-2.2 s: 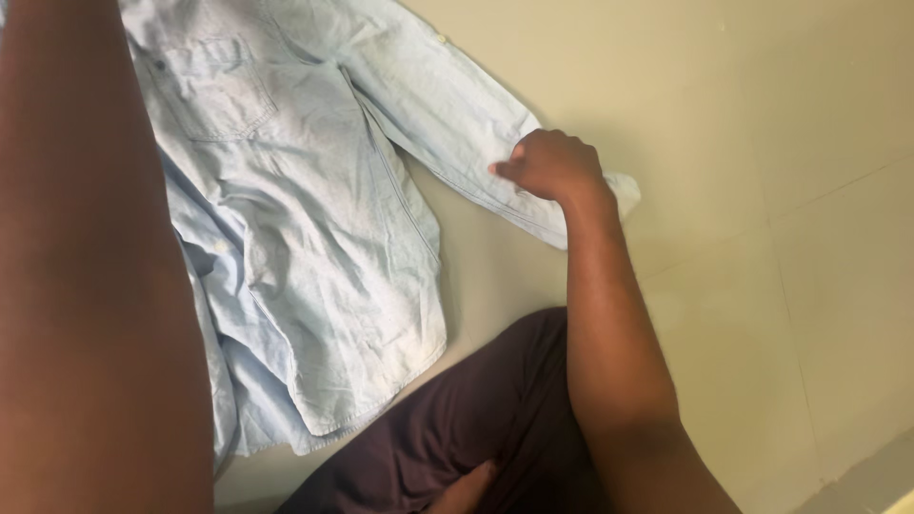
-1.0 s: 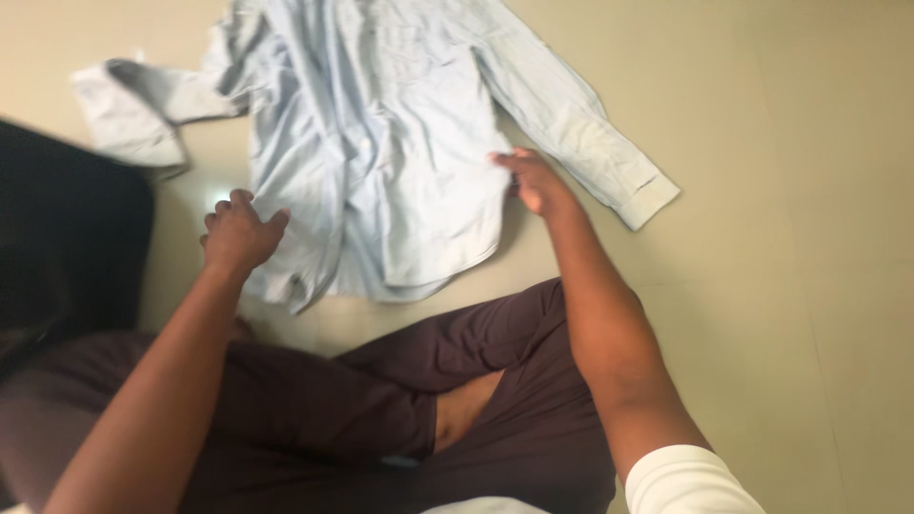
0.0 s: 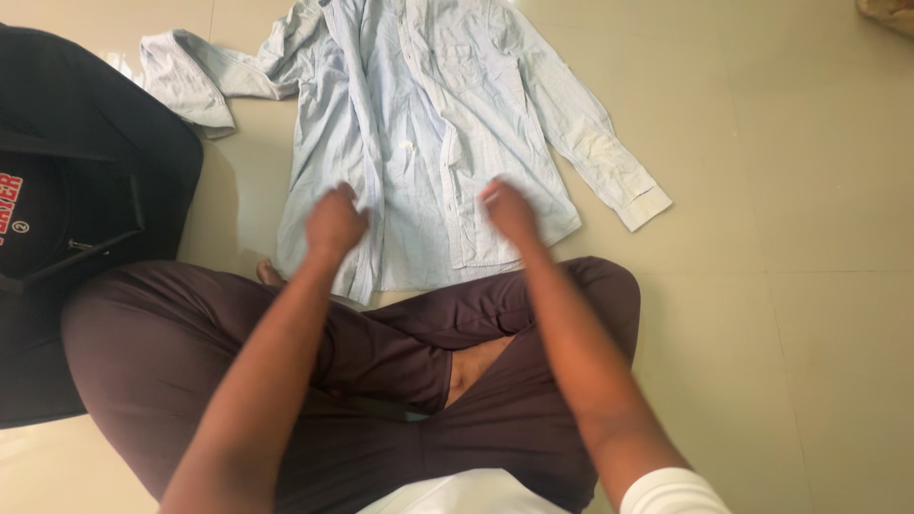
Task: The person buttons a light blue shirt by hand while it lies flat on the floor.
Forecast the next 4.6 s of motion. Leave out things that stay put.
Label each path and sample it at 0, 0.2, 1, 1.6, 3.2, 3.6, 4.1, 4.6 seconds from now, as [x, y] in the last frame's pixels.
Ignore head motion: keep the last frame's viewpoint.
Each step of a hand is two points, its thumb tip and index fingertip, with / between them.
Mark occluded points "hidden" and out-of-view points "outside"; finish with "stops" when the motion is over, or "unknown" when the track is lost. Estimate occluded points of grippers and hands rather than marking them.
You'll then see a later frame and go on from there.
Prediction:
light blue long-sleeved shirt: [407, 128] [406, 124] [404, 131] [404, 134] [419, 162] [422, 157] [425, 144] [426, 149]
left hand: [363, 209]/[342, 192] [391, 223]/[360, 203] [380, 212]/[362, 202] [410, 236]/[389, 227] [358, 57]/[338, 57] [432, 53]/[421, 51] unknown
right hand: [487, 202]/[492, 197] [448, 228]/[458, 204] [441, 256]/[446, 246] [449, 244]/[448, 238] [412, 234]/[425, 222] [415, 229]/[428, 211] [421, 235]/[436, 223] [422, 235]/[434, 225]

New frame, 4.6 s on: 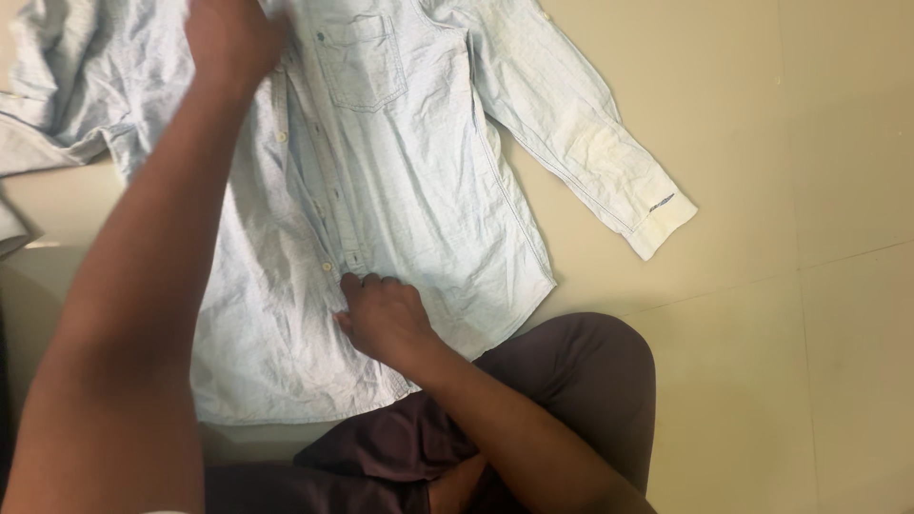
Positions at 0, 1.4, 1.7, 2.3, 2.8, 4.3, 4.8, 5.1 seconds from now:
light blue long-sleeved shirt: [311, 164] [324, 183] [320, 153] [277, 140] [265, 183] [289, 178] stops
left hand: [291, 18]/[257, 7] [93, 141]/[72, 108] [101, 92]/[5, 31] [255, 321]/[200, 252] [345, 330]/[338, 311] [359, 324]/[355, 318] [357, 316]/[351, 311] [356, 317]/[349, 310]
right hand: [339, 321]/[353, 293] [422, 224]/[440, 176] [420, 215]/[443, 165] [455, 188]/[480, 146] [386, 347]/[382, 339] [392, 298]/[379, 288] [362, 304]/[363, 297] [369, 303]/[372, 283]

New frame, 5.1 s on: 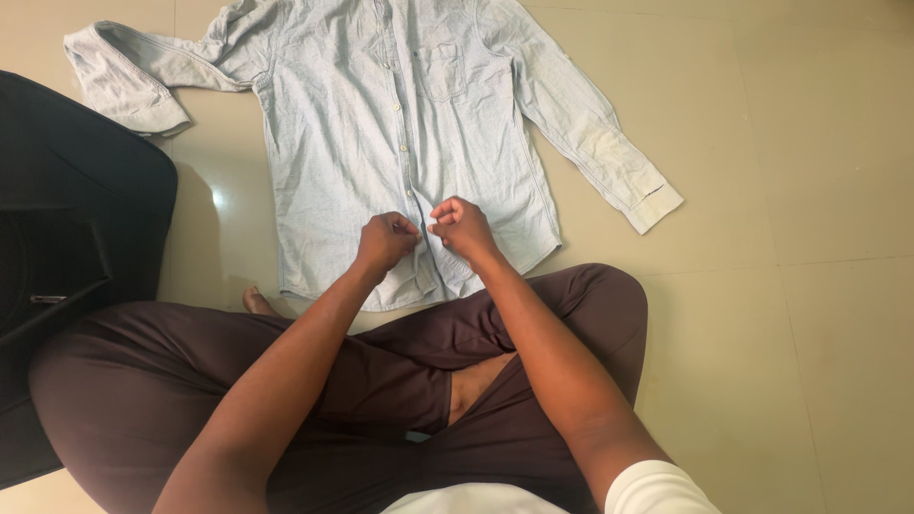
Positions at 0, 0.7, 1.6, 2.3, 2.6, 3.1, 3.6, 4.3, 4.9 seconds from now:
right hand: [428, 230]/[432, 219] [427, 228]/[434, 218] [426, 226]/[432, 218] [424, 227]/[432, 218] [422, 228]/[429, 220] [423, 231]/[423, 224] [423, 231]/[420, 224] [416, 273]/[426, 252] [419, 238]/[421, 228]

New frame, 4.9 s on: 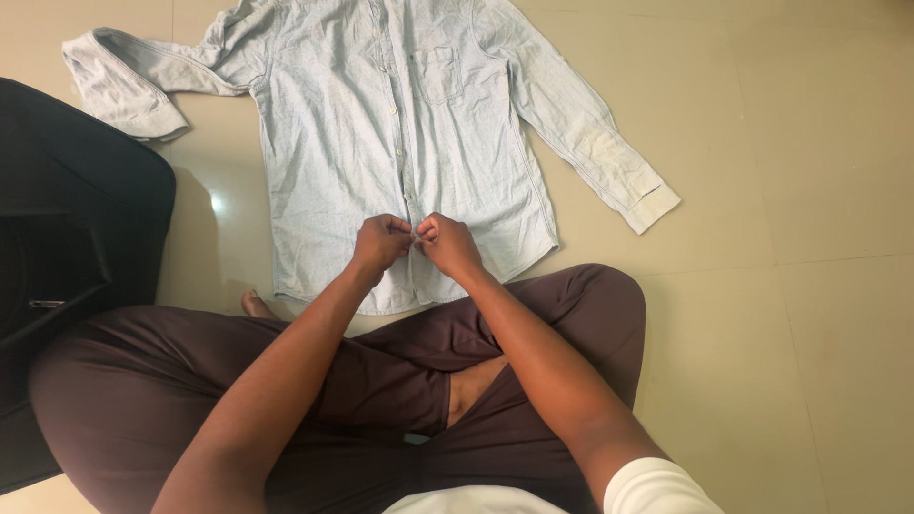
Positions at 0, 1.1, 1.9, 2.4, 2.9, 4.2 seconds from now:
light blue long-sleeved shirt: [398, 134] [401, 154] stops
left hand: [410, 237]/[409, 231] [408, 214]/[405, 211] stops
right hand: [418, 242]/[420, 232] [424, 218]/[421, 201] [427, 214]/[420, 204] [418, 207]/[416, 211] [421, 207]/[423, 200] [419, 206]/[421, 200]

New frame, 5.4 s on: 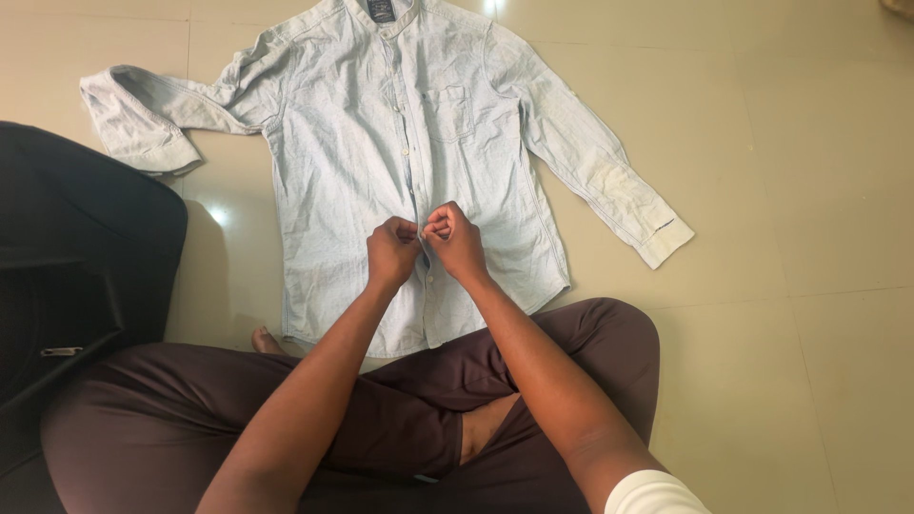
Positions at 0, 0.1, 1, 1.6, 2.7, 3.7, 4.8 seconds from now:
light blue long-sleeved shirt: [411, 177] [411, 174] [411, 178] [409, 176] [406, 179] [416, 203] [416, 202]
left hand: [419, 240]/[415, 230] [415, 237]/[414, 228] [417, 227]/[411, 226] [415, 229]/[414, 224] [407, 234]/[400, 230] [426, 255]/[395, 208] [412, 237]/[410, 204]
right hand: [424, 232]/[434, 220] [424, 230]/[435, 219] [425, 233]/[422, 226] [426, 232]/[424, 225] [423, 271]/[426, 265] [435, 233]/[437, 217] [423, 236]/[431, 219]

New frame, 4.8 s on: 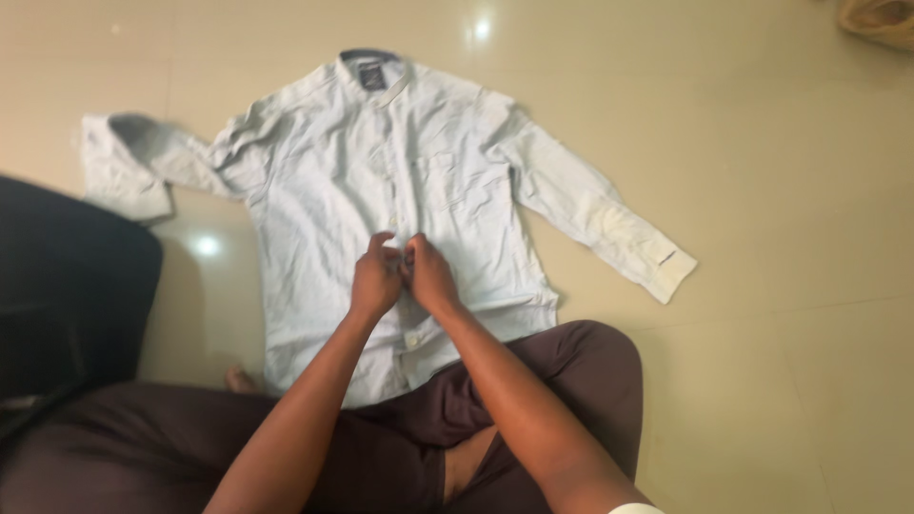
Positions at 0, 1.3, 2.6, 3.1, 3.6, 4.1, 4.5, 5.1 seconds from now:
left hand: [393, 266]/[390, 233] [395, 257]/[393, 254] stops

